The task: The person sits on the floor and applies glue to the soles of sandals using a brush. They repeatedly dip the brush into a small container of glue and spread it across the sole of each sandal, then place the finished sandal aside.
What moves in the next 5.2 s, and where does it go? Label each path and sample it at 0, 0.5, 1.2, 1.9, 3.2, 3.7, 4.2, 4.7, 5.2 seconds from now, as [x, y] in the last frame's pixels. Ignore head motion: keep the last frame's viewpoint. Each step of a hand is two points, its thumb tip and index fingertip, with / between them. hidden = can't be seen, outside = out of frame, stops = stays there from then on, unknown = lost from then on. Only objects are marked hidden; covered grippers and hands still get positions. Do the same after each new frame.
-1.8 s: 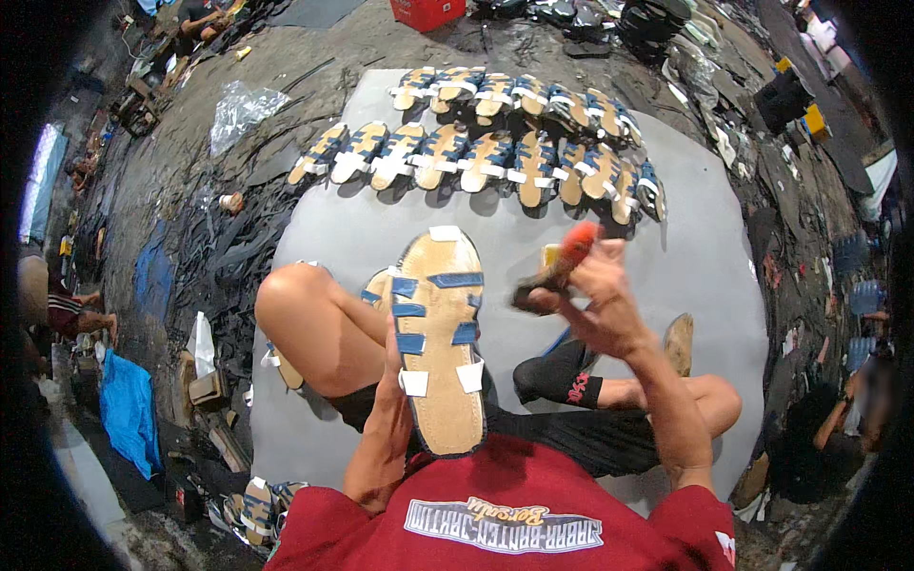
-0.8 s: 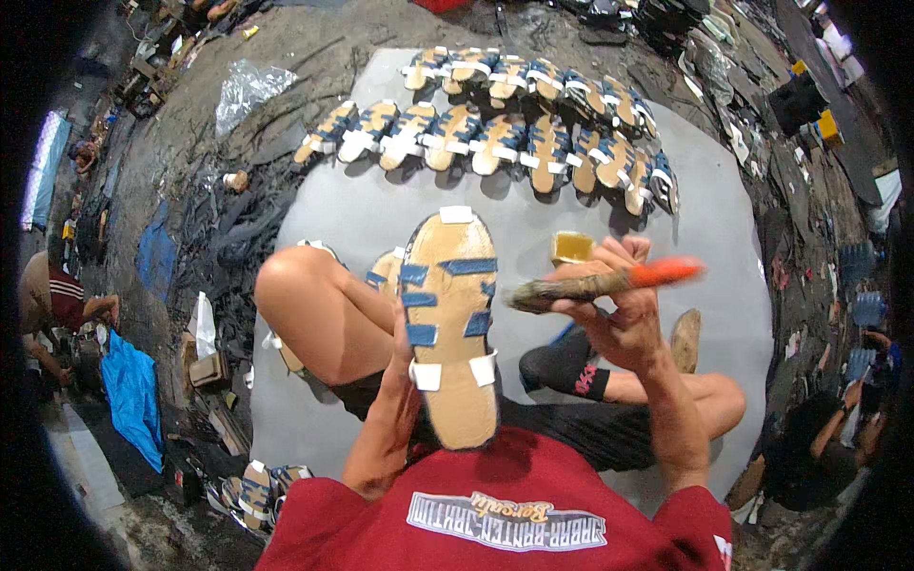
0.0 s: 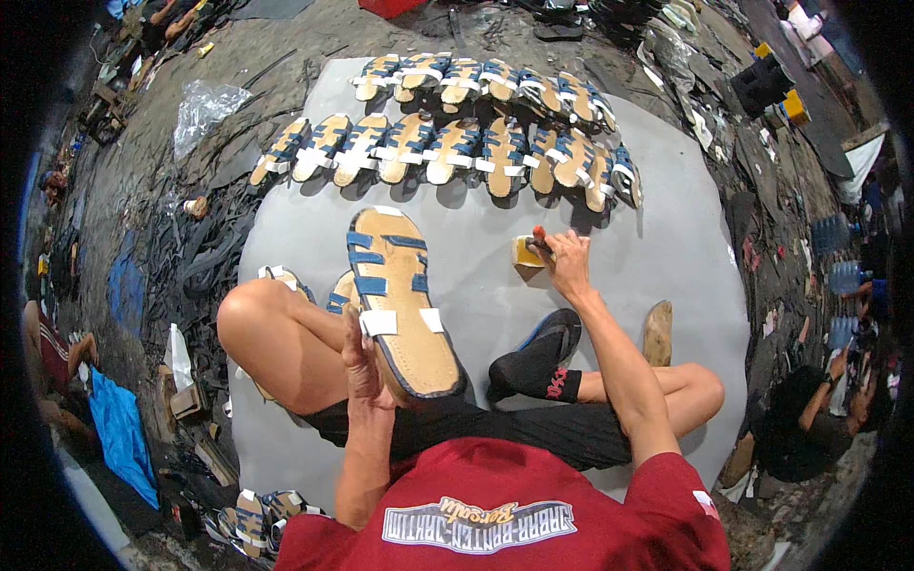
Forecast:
glue brush with orange handle: [540, 244] [563, 243] [486, 295] [506, 241] [502, 268] [512, 249] [464, 270] [443, 224] [505, 214]
sandal with blue and white straps: [400, 300] [399, 293] [410, 290] [402, 298] [408, 278] [404, 288] [419, 288] [434, 312] [396, 300]
left hand: [343, 314]/[382, 288] [348, 300]/[410, 272] [349, 292]/[412, 265] [352, 308]/[390, 280] [354, 277]/[403, 252] [351, 290]/[397, 262] [380, 291]/[401, 262] [410, 307]/[414, 273] [357, 321]/[389, 280]
right hand: [533, 247]/[544, 244] [552, 249]/[558, 256] [458, 338]/[466, 308] [461, 299]/[471, 277] [461, 299]/[466, 279] [487, 271]/[486, 257] [430, 305]/[422, 280] [400, 277]/[393, 244] [466, 255]/[469, 239]

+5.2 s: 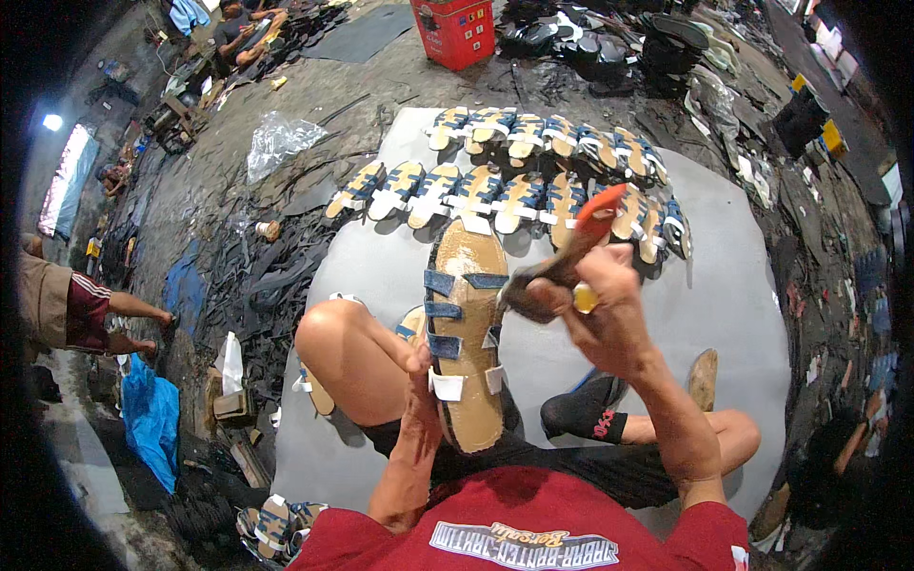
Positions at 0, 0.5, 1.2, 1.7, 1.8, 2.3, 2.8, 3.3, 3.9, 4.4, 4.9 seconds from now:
glue brush with orange handle: [568, 257] [528, 224] [595, 269] [665, 265] [653, 259] [647, 217] [618, 302] [612, 305] [623, 308] stops
sandal with blue and white straps: [466, 331] [472, 334] [455, 302] [463, 302] [484, 307] [501, 317] [446, 310] [448, 301] [527, 319] [544, 144] [556, 135]
wooden shoe last: hidden hidden hidden hidden hidden [502, 386] hidden hidden [552, 360] [575, 306] [584, 313]
left hand: [430, 345]/[459, 314] [412, 326]/[459, 306] [404, 299]/[451, 279] [412, 312]/[461, 293] [451, 328]/[462, 283] [509, 338]/[479, 289] [403, 309]/[439, 290] [412, 314]/[440, 291] [487, 315]/[507, 312] [519, 124]/[523, 128] [540, 114]/[534, 126]
right hand: [535, 291]/[538, 278] [503, 263]/[509, 257] [563, 298]/[555, 287] [678, 265]/[656, 255] [665, 255]/[641, 246] [654, 219]/[635, 219] [624, 289]/[615, 297] [605, 306]/[624, 303] [553, 356]/[559, 333] [603, 331]/[600, 321] [608, 332]/[605, 324]

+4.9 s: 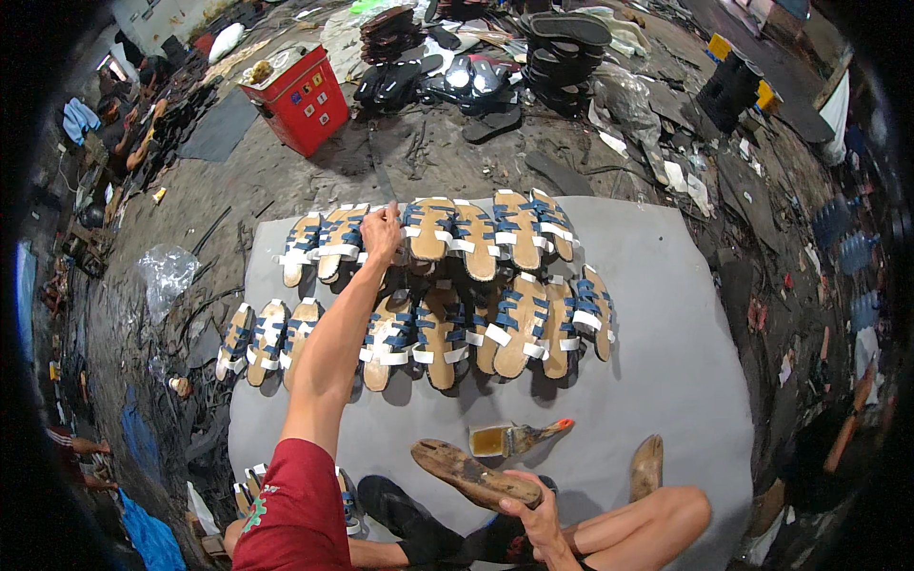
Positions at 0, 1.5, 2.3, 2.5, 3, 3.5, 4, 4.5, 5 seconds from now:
sandal with blue and white straps: [346, 502] [308, 480] [149, 486] [133, 532] [263, 567] [246, 564] [255, 559] [264, 564] [271, 538]
wooden shoe last: [474, 477] [490, 506] [314, 553] outside outside outside [302, 569] outside [328, 557]
left hand: [393, 202]/[393, 215] [314, 485]/[302, 465] [127, 490]/[129, 442] unknown
right hand: [501, 500]/[505, 475] [507, 528]/[500, 501] outside/[338, 545] outside outside/[299, 553] outside/[265, 533] outside/[257, 540] outside/[280, 565] [306, 541]/[291, 516]

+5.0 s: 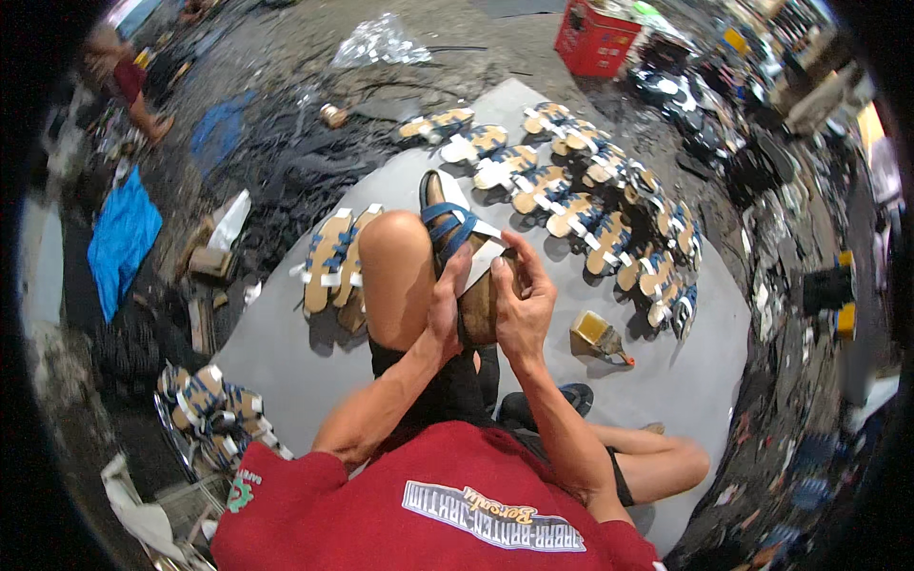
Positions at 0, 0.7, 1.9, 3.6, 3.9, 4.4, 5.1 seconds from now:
glue brush with orange handle: [613, 347] [613, 347] [627, 351] [680, 313] [683, 329] [701, 318] [708, 290]
sandal with blue and white straps: [456, 240] [494, 343] [509, 321] [552, 344] [564, 332] [543, 331] [517, 335]
left hand: [451, 246]/[473, 237] [474, 283]/[533, 306] [493, 274]/[548, 297] [526, 295]/[556, 305] [548, 300]/[568, 289] [514, 293]/[543, 295] [479, 287]/[530, 296]
right hand: [498, 262]/[507, 235] [622, 356]/[607, 362] [633, 346]/[618, 340] [638, 309]/[633, 300] [625, 319]/[635, 306] [645, 314]/[638, 308] [655, 284]/[654, 272]

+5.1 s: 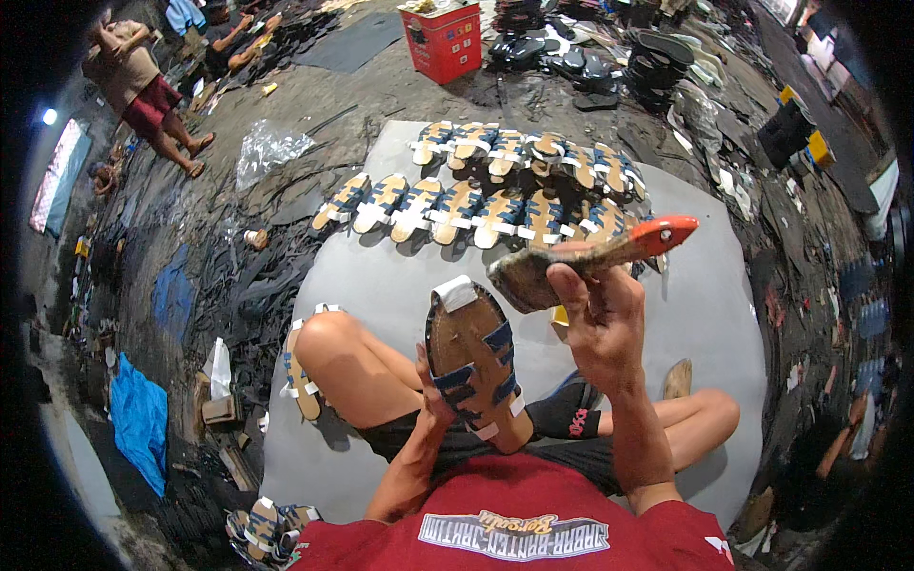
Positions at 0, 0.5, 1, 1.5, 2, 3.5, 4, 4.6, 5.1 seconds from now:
glue brush with orange handle: [590, 257] [558, 283] [592, 268] [569, 281] [622, 254] [495, 319] [507, 314] [541, 287] [530, 283]
sandal with blue and white straps: [477, 365] [497, 365] [461, 364] [454, 381] [443, 386] [452, 371] [475, 359] [462, 360] [460, 369]
left hand: [417, 343]/[473, 324] [455, 315]/[502, 313] [426, 311]/[473, 305] [403, 366]/[453, 352] [419, 366]/[450, 362] [417, 313]/[467, 311] [432, 298]/[476, 295] [417, 307]/[459, 298] [404, 331]/[460, 328]
right hand: [545, 274]/[544, 259] [522, 310]/[514, 292] [560, 297]/[555, 280] [542, 304]/[526, 284] [568, 286]/[556, 258] [489, 338]/[484, 322] [491, 332]/[480, 311] [506, 319]/[498, 298] [514, 307]/[508, 287]

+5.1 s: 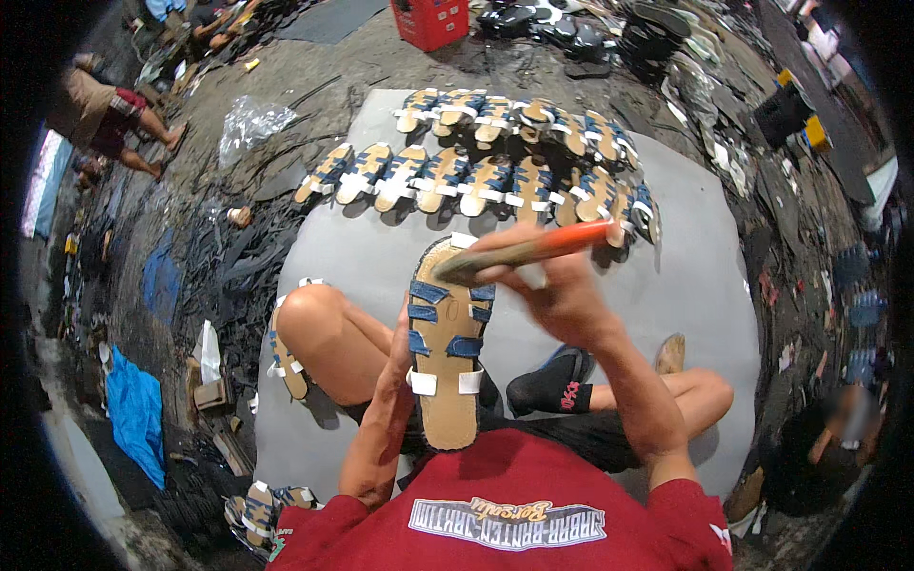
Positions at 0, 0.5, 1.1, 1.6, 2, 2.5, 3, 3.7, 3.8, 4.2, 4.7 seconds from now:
glue brush with orange handle: [523, 251] [578, 270] [584, 282] [619, 237] [559, 261] [580, 235] [523, 278] [495, 283] [525, 262] [547, 260] [505, 293]
sandal with blue and white straps: [448, 341] [444, 322] [418, 307] [451, 308] [453, 313] [454, 310] [427, 308] [410, 316] [393, 309] [414, 310] [428, 312]
left hand: [390, 302]/[448, 298] [396, 301]/[445, 290] [373, 311]/[412, 288] [401, 300]/[444, 286] [407, 297]/[456, 287] [409, 296]/[451, 284] [387, 309]/[443, 292] [381, 324]/[427, 303] [360, 323]/[409, 295] [368, 307]/[413, 291] [381, 303]/[428, 284]
right hand: [505, 276]/[499, 255] [572, 274]/[573, 271] [579, 281]/[580, 288] [630, 229]/[605, 227] [527, 286]/[528, 268] [533, 259]/[526, 246] [483, 288]/[485, 272] [465, 306]/[459, 291] [498, 293]/[491, 278] [487, 299]/[479, 279] [485, 321]/[480, 300]

